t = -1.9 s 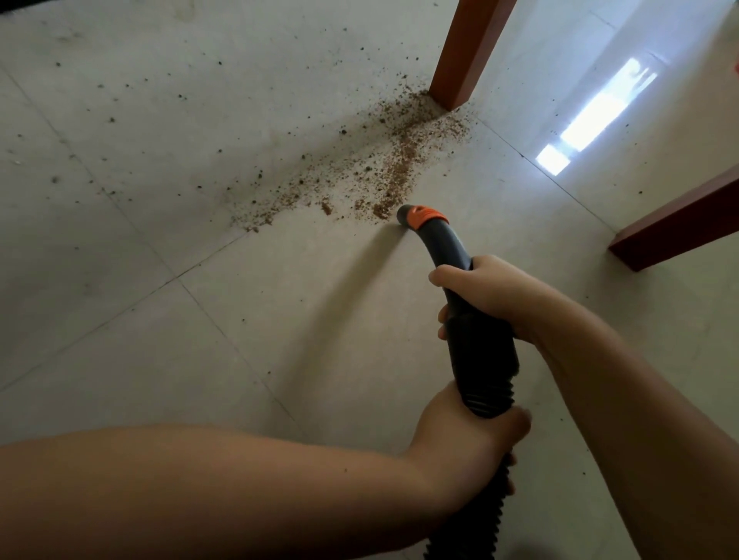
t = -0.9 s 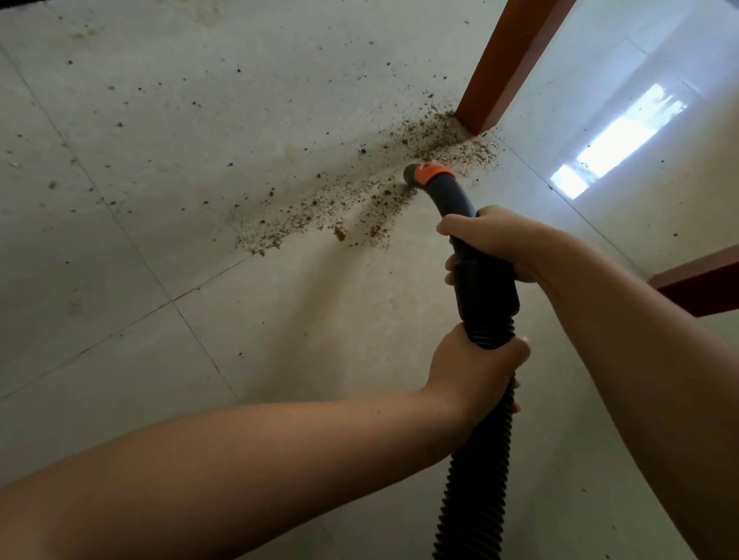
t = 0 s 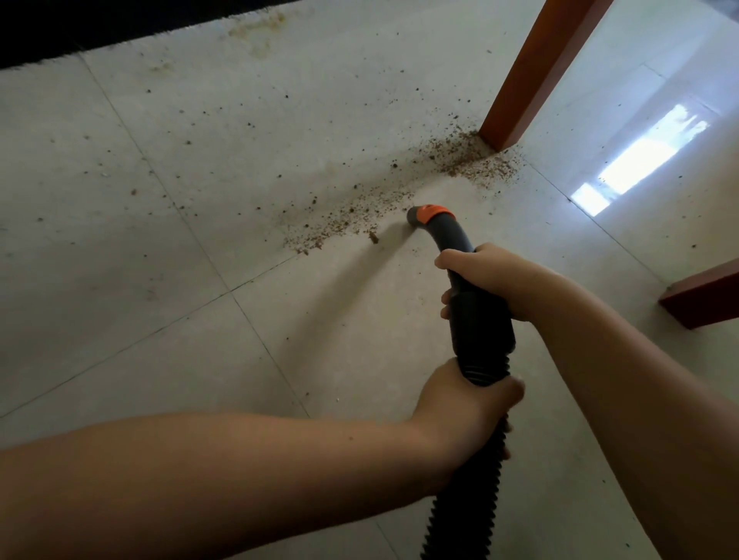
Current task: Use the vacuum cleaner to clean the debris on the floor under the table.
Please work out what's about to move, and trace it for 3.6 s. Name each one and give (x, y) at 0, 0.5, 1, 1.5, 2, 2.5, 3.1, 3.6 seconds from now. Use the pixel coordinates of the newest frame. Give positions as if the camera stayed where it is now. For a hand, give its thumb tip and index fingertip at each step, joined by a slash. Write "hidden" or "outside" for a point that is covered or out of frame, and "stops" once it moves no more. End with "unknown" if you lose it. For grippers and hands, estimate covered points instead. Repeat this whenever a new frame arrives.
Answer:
black ribbed vacuum hose with orange-collared nozzle: (482, 329) (491, 297) (515, 365) (553, 405) (398, 350) (430, 300) (355, 282) (280, 270)
left hand: (521, 383)/(509, 385) (538, 344)/(524, 348) (581, 428)/(561, 433) (630, 478)/(610, 496) (453, 396)/(441, 405) (468, 346)/(458, 357) (406, 317)/(400, 324) (329, 295)/(324, 304)
right hand: (434, 268)/(446, 273) (423, 251)/(437, 255) (436, 301)/(451, 304) (458, 327)/(473, 327) (330, 292)/(352, 294) (383, 246)/(399, 251) (287, 245)/(313, 251) (205, 238)/(234, 236)

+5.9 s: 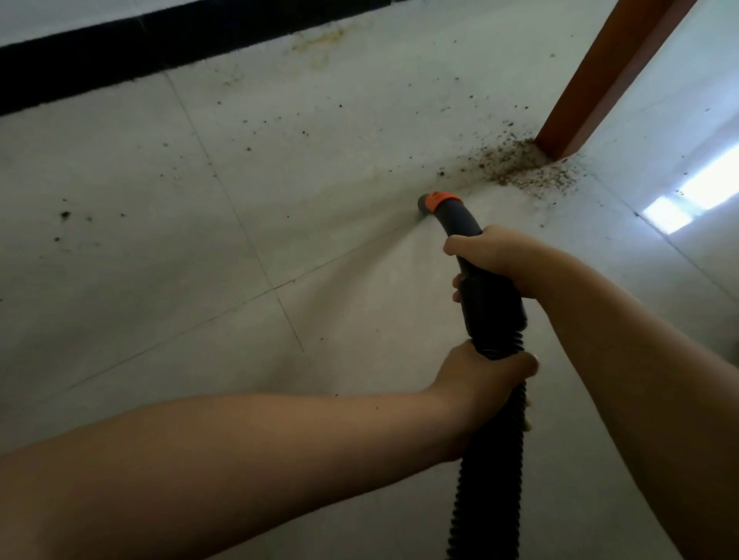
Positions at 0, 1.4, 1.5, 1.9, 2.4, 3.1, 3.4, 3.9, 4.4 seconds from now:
black ribbed vacuum hose with orange-collared nozzle: (493, 309) (607, 316) (608, 319) (640, 290) (540, 235) (542, 177) (531, 157) (524, 188) (494, 206)
left hand: (531, 355)/(515, 368) (651, 376)/(637, 381) (654, 376)/(636, 380) (675, 345)/(656, 348) (575, 277)/(556, 285) (561, 205)/(553, 208) (548, 180)/(539, 188) (550, 212)/(542, 212) (543, 222)/(526, 230)
right hand: (444, 252)/(460, 258) (556, 251)/(564, 261) (560, 250)/(570, 261) (601, 232)/(612, 241) (508, 178)/(518, 198) (520, 137)/(534, 147) (506, 119)/(525, 129) (492, 151)/(504, 164) (445, 169)/(459, 183)

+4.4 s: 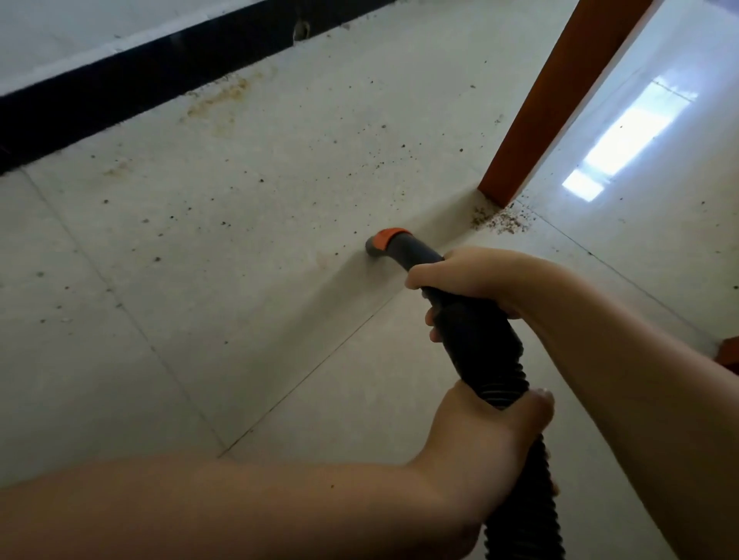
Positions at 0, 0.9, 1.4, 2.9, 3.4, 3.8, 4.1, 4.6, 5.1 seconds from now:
black ribbed vacuum hose with orange-collared nozzle: (479, 344) (464, 279) (494, 319) (620, 349) (601, 307) (583, 282) (585, 252) (667, 302) (687, 345)
left hand: (553, 392)/(533, 400) (509, 310)/(497, 319) (533, 367)/(521, 369) (661, 413)/(643, 404) (637, 355)/(621, 352) (617, 325)/(602, 325) (613, 293)/(596, 297) (704, 354)/(684, 347) (713, 385)/(680, 385)
right hand: (409, 287)/(425, 291) (402, 233)/(423, 237) (455, 258)/(472, 268) (587, 287)/(597, 294) (571, 247)/(584, 260) (557, 225)/(574, 243) (570, 195)/(574, 216) (633, 242)/(633, 260) (706, 299)/(716, 316)

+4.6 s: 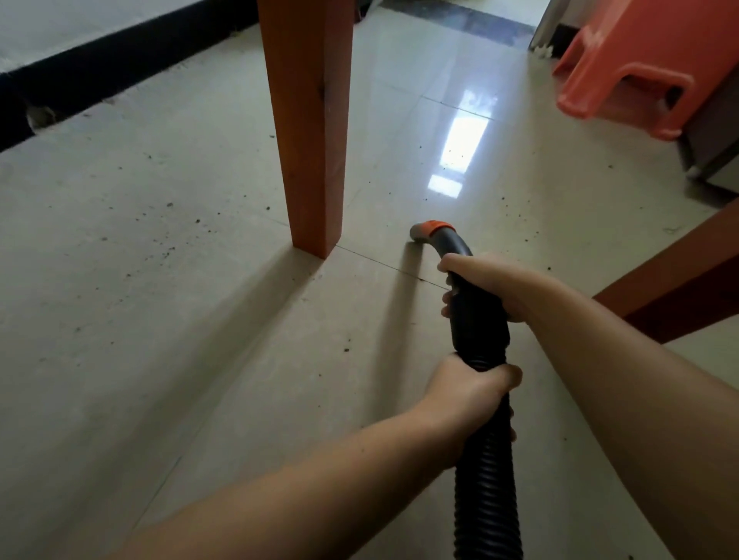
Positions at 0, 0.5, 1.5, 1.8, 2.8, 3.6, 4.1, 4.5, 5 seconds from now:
black ribbed vacuum hose with orange-collared nozzle: (479, 326) (516, 358) (537, 296) (499, 278) (492, 306) (462, 509) outside outside outside
left hand: (519, 380)/(503, 376) (540, 406)/(519, 410) (561, 339)/(540, 340) (518, 317)/(506, 315) (529, 352)/(513, 349) outside outside outside outside
right hand: (436, 270)/(448, 284) (518, 302)/(535, 311) (526, 243)/(536, 264) (496, 229)/(503, 245) (445, 254)/(455, 268) (378, 407)/(407, 418) (386, 506)/(415, 512) (455, 489)/(476, 484) outside

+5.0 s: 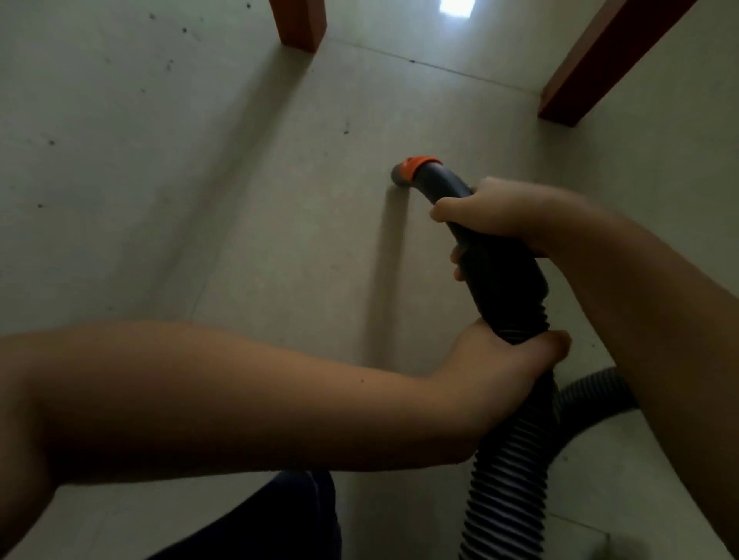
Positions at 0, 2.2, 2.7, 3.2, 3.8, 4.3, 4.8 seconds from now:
black ribbed vacuum hose with orange-collared nozzle: (505, 283) hidden hidden outside outside outside outside

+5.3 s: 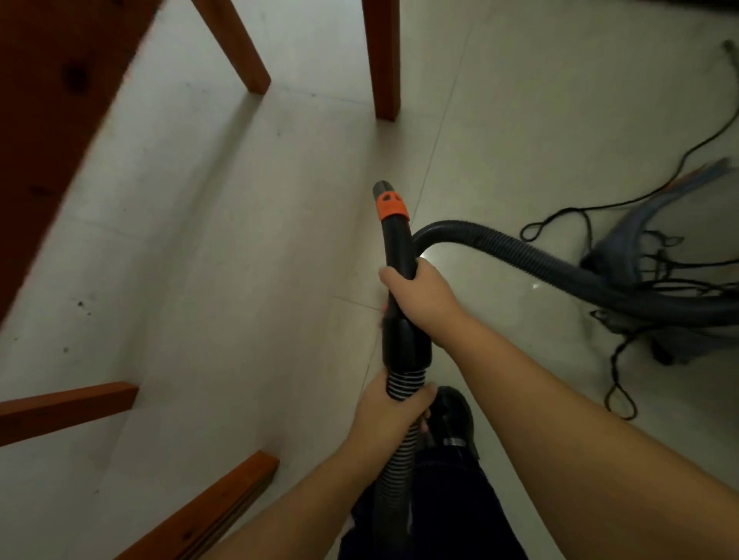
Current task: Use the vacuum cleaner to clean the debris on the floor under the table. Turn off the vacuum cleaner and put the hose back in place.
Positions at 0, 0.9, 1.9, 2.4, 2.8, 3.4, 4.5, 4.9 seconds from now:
black ribbed vacuum hose with orange-collared nozzle: (406, 346) hidden hidden outside hidden hidden hidden hidden

